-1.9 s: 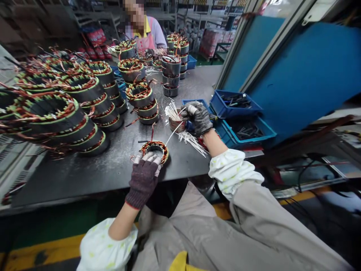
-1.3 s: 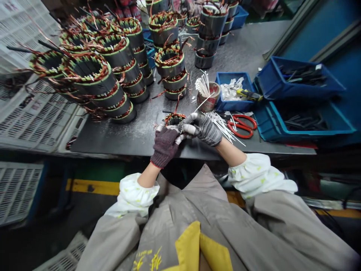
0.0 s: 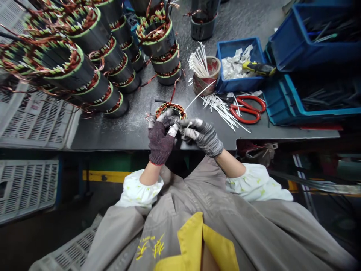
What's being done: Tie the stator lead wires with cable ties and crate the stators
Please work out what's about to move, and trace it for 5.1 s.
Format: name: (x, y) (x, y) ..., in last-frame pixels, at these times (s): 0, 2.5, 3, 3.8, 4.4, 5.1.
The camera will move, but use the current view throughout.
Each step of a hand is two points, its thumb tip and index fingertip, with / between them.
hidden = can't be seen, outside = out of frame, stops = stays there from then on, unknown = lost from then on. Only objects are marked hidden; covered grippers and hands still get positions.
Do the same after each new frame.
copper-wound stator ring: (171, 119) (175, 124) (178, 125) (172, 124) (172, 126) (174, 123)
white cable tie: (199, 96) hidden (207, 97) (173, 85) stops
white cable tie: hidden hidden hidden hidden (205, 85) (188, 144)
left hand: (175, 125)/(173, 116) (179, 139)/(183, 132) (173, 135)/(175, 136) (178, 137)/(181, 131) (178, 137)/(182, 131) (176, 139)/(180, 130)

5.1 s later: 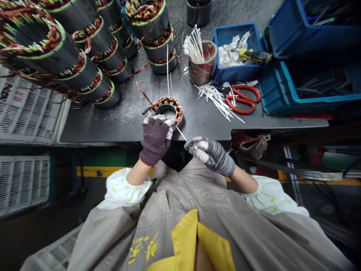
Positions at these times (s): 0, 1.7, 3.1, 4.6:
copper-wound stator ring: (168, 113) (162, 115) (164, 112) (156, 109)
red-handled scissors: (239, 98) (239, 98) hidden (187, 111)
white cable tie: (168, 71) (165, 73) (181, 78) (172, 73)
white cable tie: (182, 134) (177, 125) (170, 109) hidden
left hand: (170, 129)/(174, 121) (172, 127)/(174, 121) (170, 124)/(170, 124) (159, 121)/(163, 120)
right hand: (192, 148)/(185, 150) (178, 122)/(181, 127) unknown

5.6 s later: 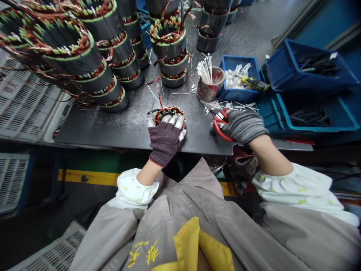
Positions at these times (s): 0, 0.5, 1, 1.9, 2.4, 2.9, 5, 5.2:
copper-wound stator ring: (170, 122) (138, 107) (138, 105) (139, 102) stops
copper-wound stator ring: (169, 37) (169, 37) (169, 38) (174, 127) (175, 127) (174, 130) (175, 126) (176, 126)
red-handled scissors: (221, 123) (199, 122) (211, 115) stops
left hand: (184, 131)/(185, 118) (151, 115)/(145, 107) (181, 39)/(171, 31) (171, 137)/(175, 127) (142, 107)/(152, 116) (162, 161)/(161, 152) (181, 139)/(180, 135) (179, 139)/(182, 133)
right hand: (213, 121)/(225, 122) (198, 127)/(200, 117) (187, 137)/(186, 131) (198, 116)/(203, 113) (172, 141)/(174, 135) (174, 141)/(177, 137) (182, 130)/(184, 126) unknown

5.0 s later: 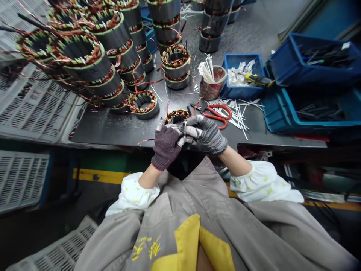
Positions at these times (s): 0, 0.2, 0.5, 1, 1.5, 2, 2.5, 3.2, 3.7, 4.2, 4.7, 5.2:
copper-wound stator ring: (179, 124) (180, 124) (181, 122) (182, 122) (182, 123) (181, 122) (181, 122) (182, 122) (181, 122) (181, 123) (189, 127) (187, 129)
white cable tie: hidden hidden (198, 142) (216, 152) (196, 143) (192, 129) (193, 130) hidden hidden (188, 133) (194, 124) (199, 114)
left hand: (184, 137)/(184, 133) (183, 137)/(185, 131) (183, 136)/(186, 129) (183, 135)/(185, 131) (184, 135)/(186, 131) (186, 130)/(186, 126) (187, 134)/(190, 127) (187, 137)/(190, 129) (189, 135)/(189, 128) (184, 136)/(185, 130) (188, 144)/(193, 138) (183, 139)/(183, 138)

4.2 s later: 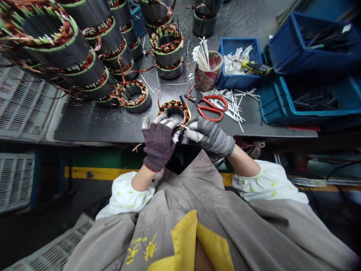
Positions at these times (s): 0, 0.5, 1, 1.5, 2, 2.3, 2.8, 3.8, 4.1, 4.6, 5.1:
copper-wound stator ring: (174, 116) (183, 120) (180, 122) (176, 123) (174, 119) (173, 114) stops
white cable tie: (182, 126) (187, 116) (193, 106) (200, 102) (200, 94) (198, 87) stops
white cable tie: hidden hidden hidden hidden (245, 71) (204, 114) (204, 122) (206, 145) (199, 142) (196, 132) (187, 125)
left hand: (178, 130)/(178, 123) (182, 138)/(187, 132) (177, 133)/(177, 132) (177, 137)/(186, 129) (176, 131)/(182, 123) (176, 126)/(180, 122) (176, 127)/(179, 122) (176, 127)/(179, 122) (175, 127)/(179, 122) (176, 127)/(179, 122) (177, 123)/(179, 115)
right hand: (184, 130)/(186, 133) (193, 116)/(188, 122) (187, 126)/(183, 129) (204, 86)/(202, 88) (268, 42)/(259, 52) (218, 98)/(222, 96) (198, 118)/(197, 116) (215, 144)/(215, 139) (217, 130)/(215, 130) (210, 157)/(200, 158) (191, 124)/(188, 125)

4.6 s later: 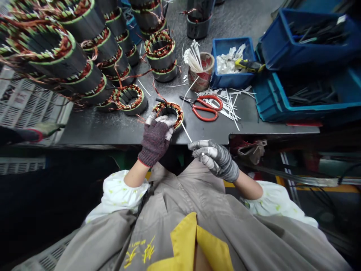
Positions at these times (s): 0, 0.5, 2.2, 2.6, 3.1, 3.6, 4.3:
copper-wound stator ring: (168, 117) (168, 118) (170, 120) (172, 122) (172, 122) (168, 124) (164, 118)
white cable tie: (189, 89) (189, 90) (201, 90) (195, 96) (187, 87) (167, 88) (162, 78)
white cable tie: (187, 133) (180, 127) hidden (200, 126) (200, 113) (193, 100) (188, 90)
left hand: (170, 129)/(174, 124) (171, 125)/(172, 117) (174, 137)/(179, 130) (166, 130)/(169, 132) (165, 138)/(172, 135) (177, 139)/(181, 134) (169, 131)/(173, 125)
right hand: (201, 158)/(192, 159) (182, 125)/(181, 126) (178, 109)/(176, 118) (177, 131)/(173, 130) (180, 130)/(176, 127) (185, 66)/(186, 63) (208, 87)/(206, 84)

